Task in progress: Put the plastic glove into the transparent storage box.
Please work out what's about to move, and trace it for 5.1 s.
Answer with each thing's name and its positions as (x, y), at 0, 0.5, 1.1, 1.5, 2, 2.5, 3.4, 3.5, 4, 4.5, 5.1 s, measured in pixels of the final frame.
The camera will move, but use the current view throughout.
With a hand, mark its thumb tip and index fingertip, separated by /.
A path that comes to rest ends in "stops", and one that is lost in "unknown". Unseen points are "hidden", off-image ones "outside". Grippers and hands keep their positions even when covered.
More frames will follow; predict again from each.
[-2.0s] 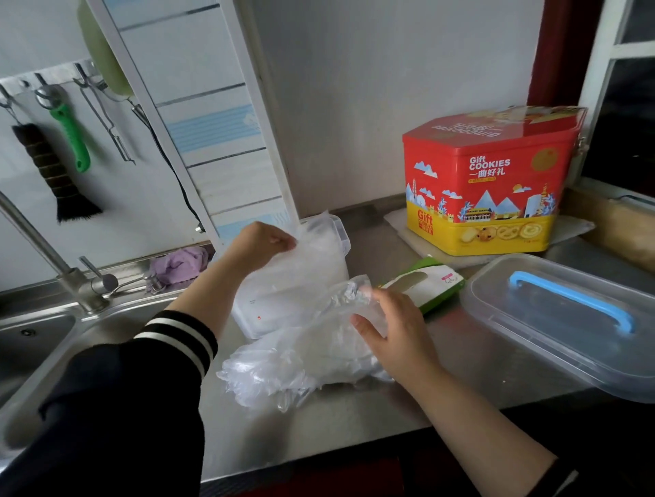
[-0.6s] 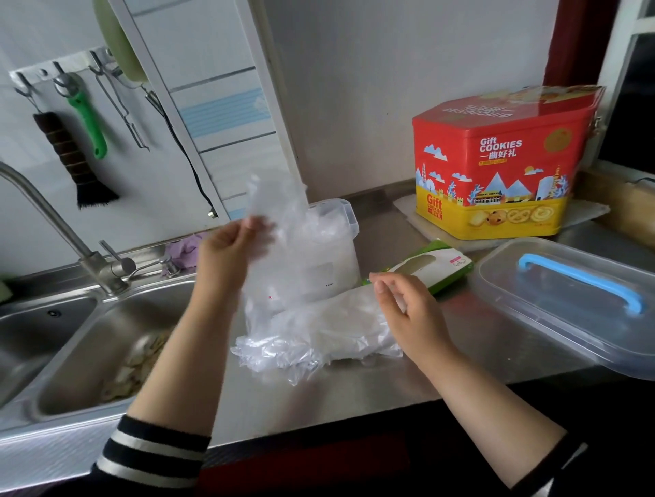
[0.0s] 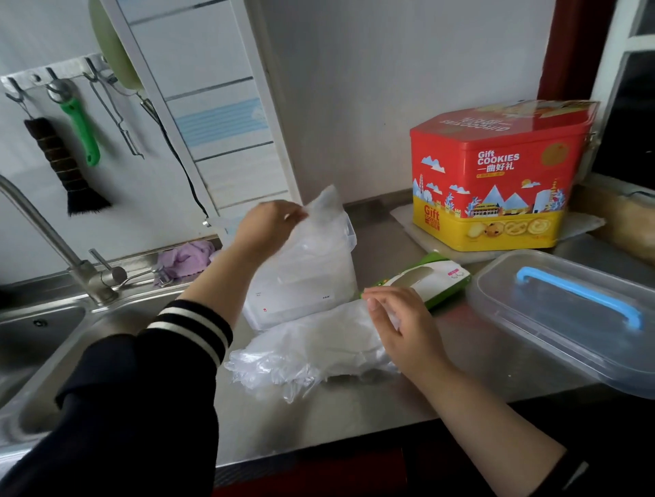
clear plastic glove: (307, 238) (303, 245) (278, 247) (278, 247) hidden hidden hidden hidden hidden hidden hidden
clear plastic glove: hidden hidden hidden (349, 338) (266, 218) (288, 222) (281, 247) (287, 255) (291, 259) hidden hidden
left hand: (303, 210)/(301, 211) (302, 224)/(304, 224) (345, 318)/(345, 298) (350, 320)/(351, 319) (229, 216)/(243, 215) (279, 198)/(279, 193) (278, 268)/(271, 227) (277, 277)/(275, 238) (279, 271)/(286, 254) (289, 252)/(298, 240) (345, 329)/(345, 313)
right hand: (372, 296)/(364, 294) (372, 295)/(364, 295) (364, 321)/(362, 320) (370, 302)/(368, 302) (378, 295)/(377, 276) (384, 292)/(381, 277) (292, 257)/(288, 222) (296, 270)/(291, 232) (305, 274)/(303, 252) (308, 250)/(310, 254) (355, 330)/(356, 319)

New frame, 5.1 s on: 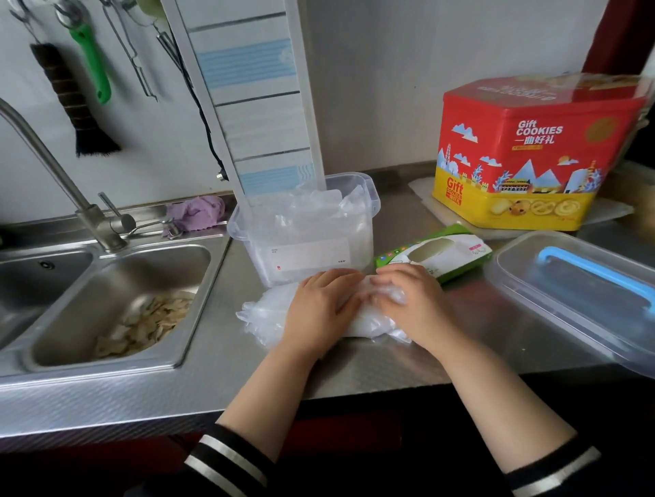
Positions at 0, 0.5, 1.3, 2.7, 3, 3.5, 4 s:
clear plastic glove: hidden (372, 296) (247, 175) (304, 179) (299, 188) (277, 192) (164, 179)
left hand: (362, 292)/(362, 277) (364, 271)/(369, 271) (207, 150)/(228, 154) (286, 152)/(292, 155) (288, 151)/(294, 153) (273, 143)/(280, 156) (140, 152)/(153, 152)
right hand: (372, 294)/(373, 283) (385, 266)/(393, 244) (388, 271)/(384, 260) (352, 149)/(360, 144) (327, 167)/(342, 161) (313, 171)/(327, 166) (349, 179)/(351, 140)

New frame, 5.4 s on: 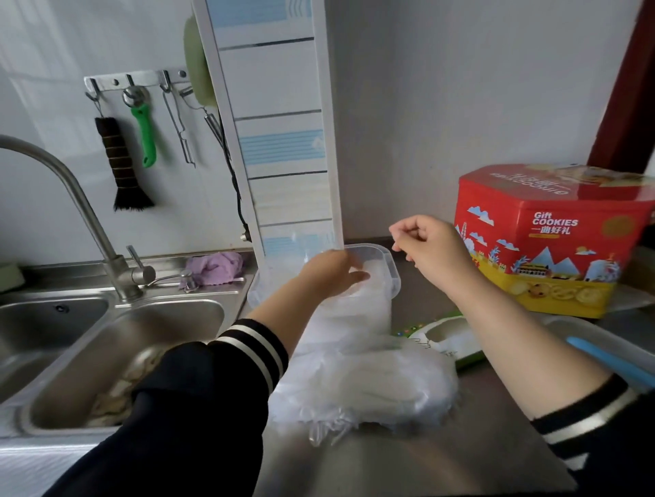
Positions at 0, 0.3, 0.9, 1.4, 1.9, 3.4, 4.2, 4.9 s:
clear plastic glove: (343, 292) (328, 285) (326, 288) (312, 283) (312, 283) hidden hidden hidden
clear plastic glove: hidden hidden hidden hidden (382, 382) (317, 253) (312, 269) (342, 276)
left hand: (366, 273)/(358, 270) (342, 263)/(342, 245) (312, 310)/(319, 277) (366, 314)/(375, 311) (380, 354)/(375, 331) (259, 204)/(259, 204) (272, 222)/(269, 210) (337, 270)/(338, 253)
right hand: (395, 230)/(389, 231) (349, 262)/(350, 244) (343, 300)/(337, 268) (368, 356)/(373, 342) (391, 357)/(395, 361) (375, 209)/(372, 215) (335, 244)/(343, 251) (388, 228)/(403, 228)

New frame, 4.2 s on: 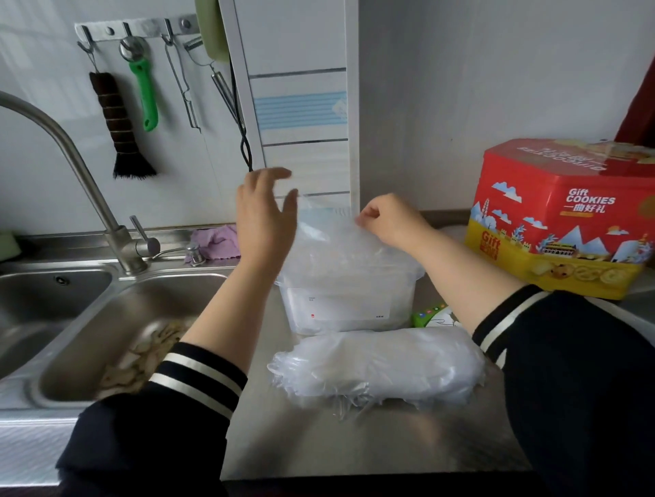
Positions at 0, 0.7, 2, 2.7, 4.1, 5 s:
clear plastic glove: (333, 244) (364, 251) (361, 185) (356, 259) stops
left hand: (293, 192)/(290, 179) (360, 245)/(360, 227) (341, 184)/(356, 187) (340, 242)/(344, 243) (410, 356)/(412, 341) (420, 342)/(424, 345)
right hand: (357, 218)/(364, 225) (415, 202)/(429, 203) (402, 134)/(388, 136) (391, 230)/(396, 214) (429, 349)/(427, 346) (455, 334)/(447, 329)

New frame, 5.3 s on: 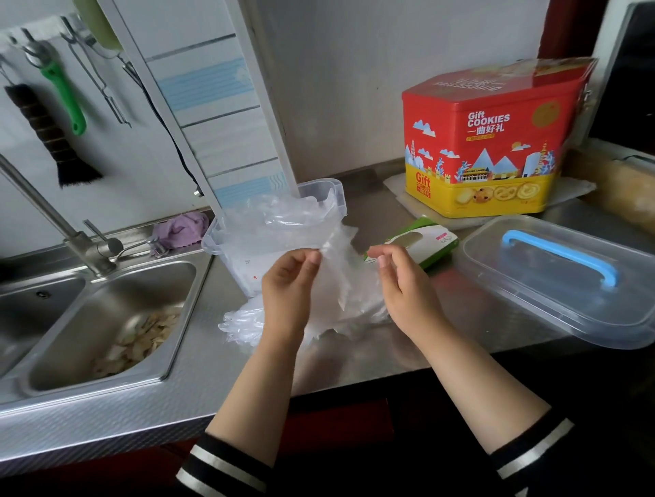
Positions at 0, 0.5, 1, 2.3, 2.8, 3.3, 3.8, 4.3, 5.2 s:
clear plastic glove: (333, 282) (226, 220) (271, 194) (279, 195) (286, 212) hidden hidden hidden hidden
clear plastic glove: hidden hidden hidden (371, 244) (367, 239) (337, 212) (278, 206) (290, 216) (273, 215)
left hand: (312, 255)/(317, 258) (171, 163)/(193, 167) (232, 150)/(249, 143) (305, 186)/(306, 188) (299, 173)/(301, 181) (300, 188)/(330, 174) (259, 170)/(251, 157) (267, 201)/(287, 208) (343, 292)/(341, 279)
right hand: (378, 259)/(370, 254) (367, 265)/(362, 260) (354, 229)/(349, 224) (411, 183)/(408, 185) (385, 170)/(380, 173) (364, 120)/(353, 125) (320, 176)/(325, 185) (325, 202)/(328, 198) (349, 282)/(349, 285)

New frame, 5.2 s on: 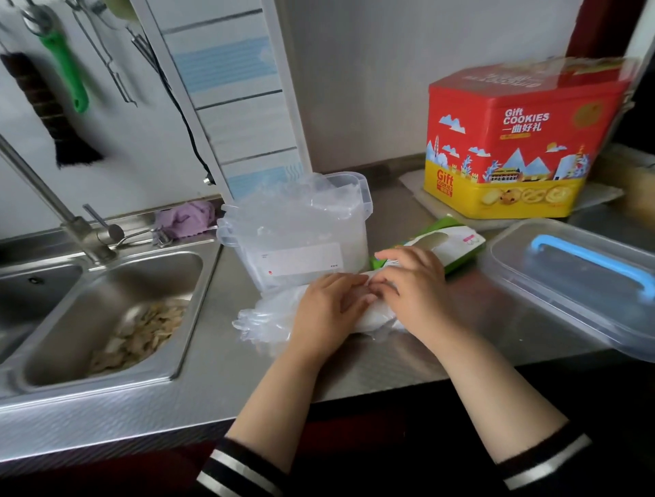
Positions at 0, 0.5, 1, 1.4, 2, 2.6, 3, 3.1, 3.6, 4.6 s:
clear plastic glove: hidden (342, 305) (336, 281) (325, 256) (291, 166) (246, 216) (219, 218) (219, 218) (219, 218) hidden
clear plastic glove: hidden hidden hidden hidden hidden (318, 293) (318, 293) (318, 293) (295, 239) (285, 211)
left hand: (370, 293)/(365, 279) (331, 271)/(334, 274) (329, 269)/(315, 258) (290, 263)/(293, 267) (272, 262)/(276, 262) (276, 297)/(294, 276) (277, 273)/(289, 252) (280, 268)/(289, 250) (263, 275)/(249, 250) (323, 280)/(327, 272)
right hand: (373, 282)/(373, 285) (347, 271)/(351, 256) (370, 217)/(365, 219) (387, 192)/(397, 222) (394, 104)/(402, 147) (302, 196)/(314, 208) (303, 171)/(305, 167) (294, 212)/(302, 203) (327, 204)/(320, 207) (309, 186)/(301, 180)

